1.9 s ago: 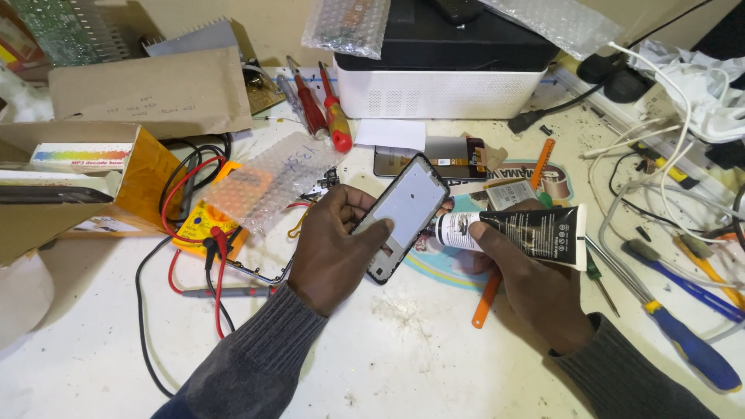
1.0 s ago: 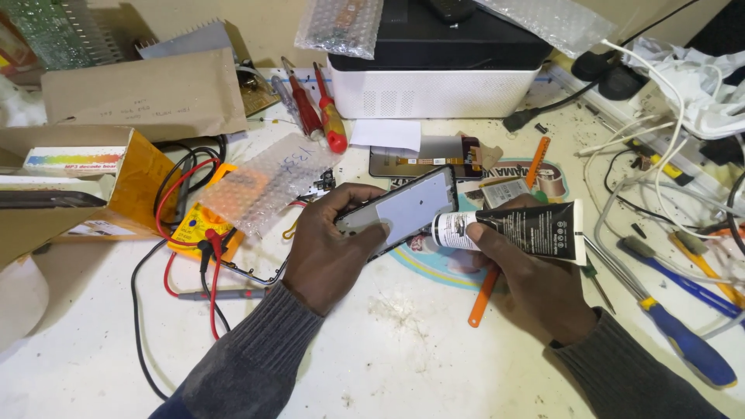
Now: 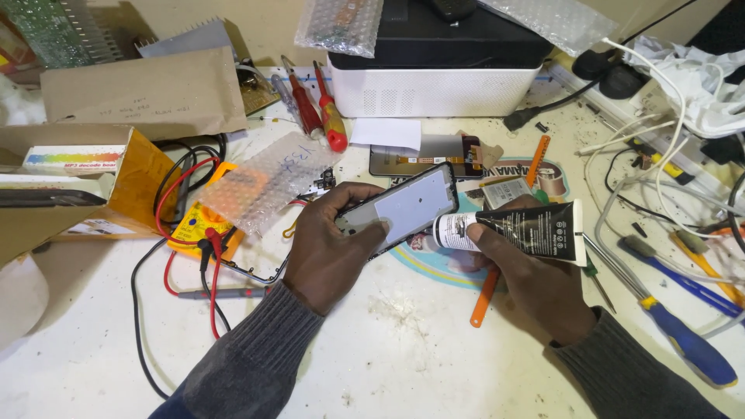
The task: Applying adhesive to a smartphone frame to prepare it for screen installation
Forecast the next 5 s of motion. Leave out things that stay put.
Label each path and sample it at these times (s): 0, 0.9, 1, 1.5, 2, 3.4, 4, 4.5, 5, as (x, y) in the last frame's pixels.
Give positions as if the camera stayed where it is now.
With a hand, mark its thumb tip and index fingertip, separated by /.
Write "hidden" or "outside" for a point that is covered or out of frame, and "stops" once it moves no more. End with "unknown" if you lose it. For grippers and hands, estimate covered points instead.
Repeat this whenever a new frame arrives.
black and white adhesive tube: (510, 232) (512, 232) (513, 231) (514, 231) (515, 232) (530, 215) (537, 213) (526, 217) (521, 219)
right hand: (485, 260)/(475, 225) (483, 248)/(474, 219) (488, 259)/(479, 224) (478, 265)/(478, 222) (486, 265)/(480, 226) (493, 213)/(489, 256) (500, 212)/(487, 224) (487, 236)/(497, 247) (489, 233)/(501, 236)

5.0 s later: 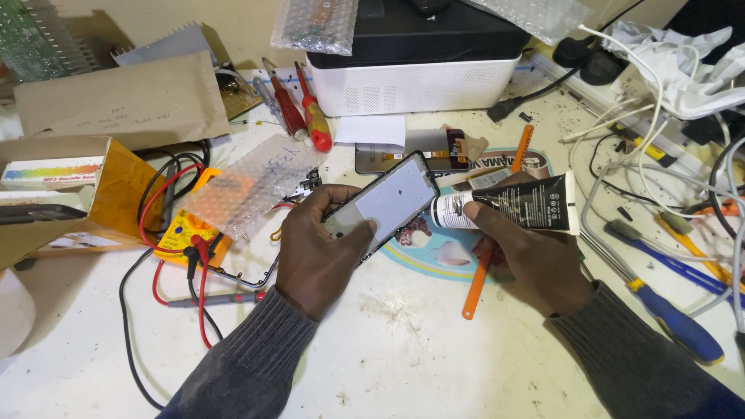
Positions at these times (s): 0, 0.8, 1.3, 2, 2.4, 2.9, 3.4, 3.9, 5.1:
black and gray smartphone frame: (381, 206) (380, 206) (382, 205) (380, 205) (380, 205) (372, 196) (373, 199) (374, 199) (373, 193)
black and white adhesive tube: (505, 208) (509, 205) (512, 203) (512, 204) (512, 204) (527, 199) (522, 216) (513, 219) (525, 201)
left hand: (365, 225)/(359, 198) (367, 222)/(361, 195) (366, 224)/(360, 196) (369, 221)/(364, 200) (370, 221)/(364, 202) (372, 226)/(362, 183) (357, 203)/(352, 193) (365, 201)/(360, 190) (358, 201)/(346, 191)
right hand: (474, 224)/(487, 226) (474, 224)/(489, 224) (477, 220)/(491, 222) (477, 201)/(479, 249) (479, 201)/(484, 249) (489, 193)/(476, 225) (487, 217)/(481, 250) (476, 227)/(478, 247) (491, 199)/(510, 197)

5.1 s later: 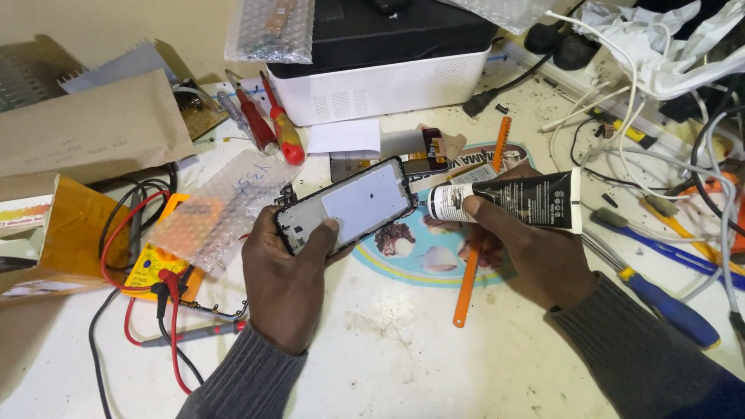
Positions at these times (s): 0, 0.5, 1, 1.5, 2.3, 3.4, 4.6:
black and white adhesive tube: (505, 203) (502, 202) (501, 201) (500, 203) (499, 204) (495, 209) (492, 211)
right hand: (470, 203)/(490, 199) (465, 200)/(467, 229) (463, 198)/(465, 228) (461, 202)/(468, 238) (461, 204)/(466, 244) (457, 207)/(472, 214) (456, 211)/(469, 212)

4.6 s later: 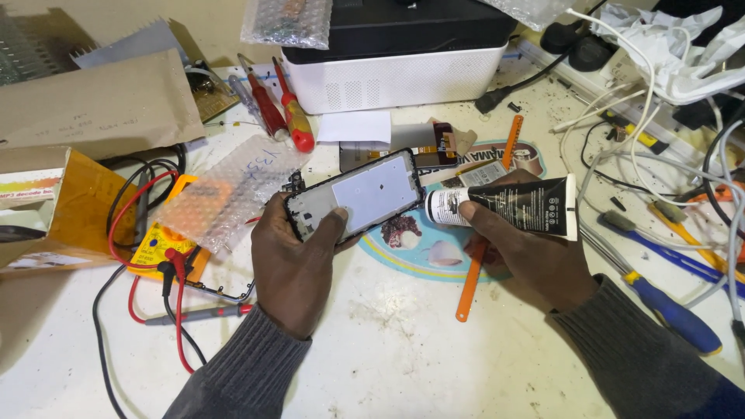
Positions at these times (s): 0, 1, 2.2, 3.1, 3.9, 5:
black and gray smartphone frame: (355, 200) (353, 201) (355, 201) (352, 205) (359, 158) (345, 217)
black and white adhesive tube: (502, 207) (504, 205) (506, 206) (520, 198) (582, 169) (551, 183)
left hand: (341, 209)/(329, 191) (340, 207)/(327, 191) (339, 209)/(326, 195) (338, 212)/(316, 187) (319, 198)/(307, 175) (286, 182)/(354, 161)
right hand: (465, 205)/(478, 208) (467, 201)/(472, 226) (468, 200)/(489, 203) (480, 194)/(468, 216) (579, 158)/(557, 159) (542, 174)/(521, 186)

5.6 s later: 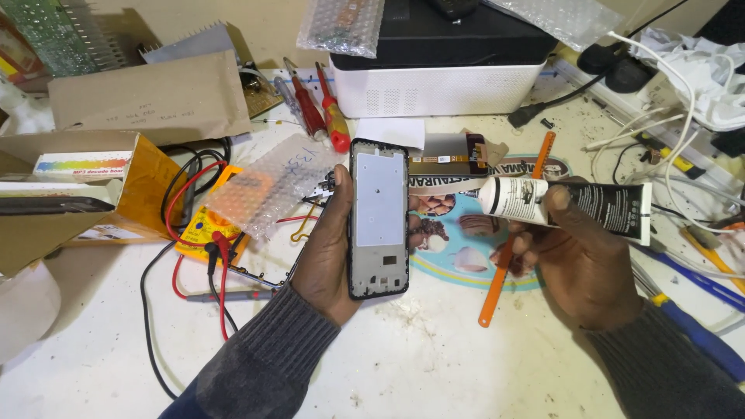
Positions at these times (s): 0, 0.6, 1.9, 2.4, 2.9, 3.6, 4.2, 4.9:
black and gray smartphone frame: (378, 218) (381, 224) (381, 224) (381, 223) (378, 222) (367, 196) (372, 199) (378, 202)
black and white adhesive tube: (565, 206) (519, 253) (509, 254) (509, 253) (521, 254) (495, 308) (485, 331) (519, 283)
left hand: (337, 171)/(404, 170) (347, 182)/(401, 180) (351, 181)/(402, 177) (350, 180)/(401, 177) (346, 179)/(396, 179) (318, 175)/(375, 146) (324, 176)/(381, 152) (333, 174)/(391, 155)
right hand: (558, 195)/(543, 228) (483, 261)/(495, 246) (472, 265)/(484, 252) (471, 264)/(486, 255) (484, 265)/(496, 253) (458, 315)/(462, 275) (442, 341)/(452, 285) (485, 284)/(484, 260)

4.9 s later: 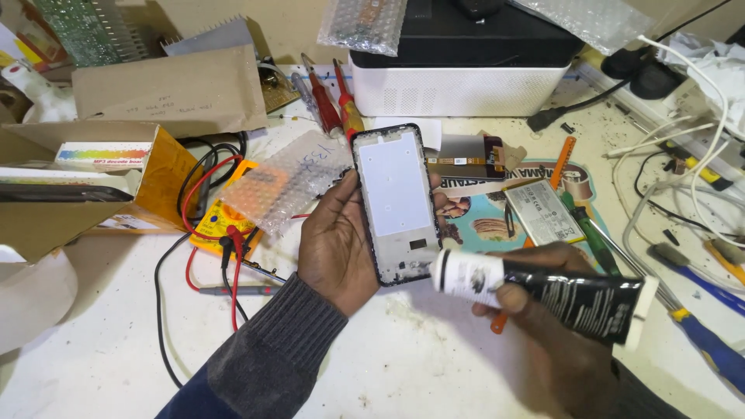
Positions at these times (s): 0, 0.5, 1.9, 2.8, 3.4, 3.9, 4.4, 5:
black and gray smartphone frame: (397, 204) (417, 202) (412, 213) (416, 212) (415, 213) (416, 213) (418, 221) (429, 225)
black and white adhesive tube: (540, 292) (589, 229) (534, 271) (497, 284) (493, 284) (503, 278) (558, 240) (541, 230)
left hand: (353, 174)/(411, 156) (389, 200)/(392, 167) (375, 198)/(375, 171) (384, 208)/(383, 172) (385, 207)/(384, 172) (382, 207)/(381, 173) (398, 221)/(390, 174) (397, 254)/(400, 173)
right hand: (505, 292)/(503, 267) (602, 209)/(571, 191) (510, 270)/(511, 253) (469, 289)/(469, 268) (465, 288)/(463, 266) (475, 286)/(474, 265) (532, 237)/(500, 240) (513, 241)/(493, 227)

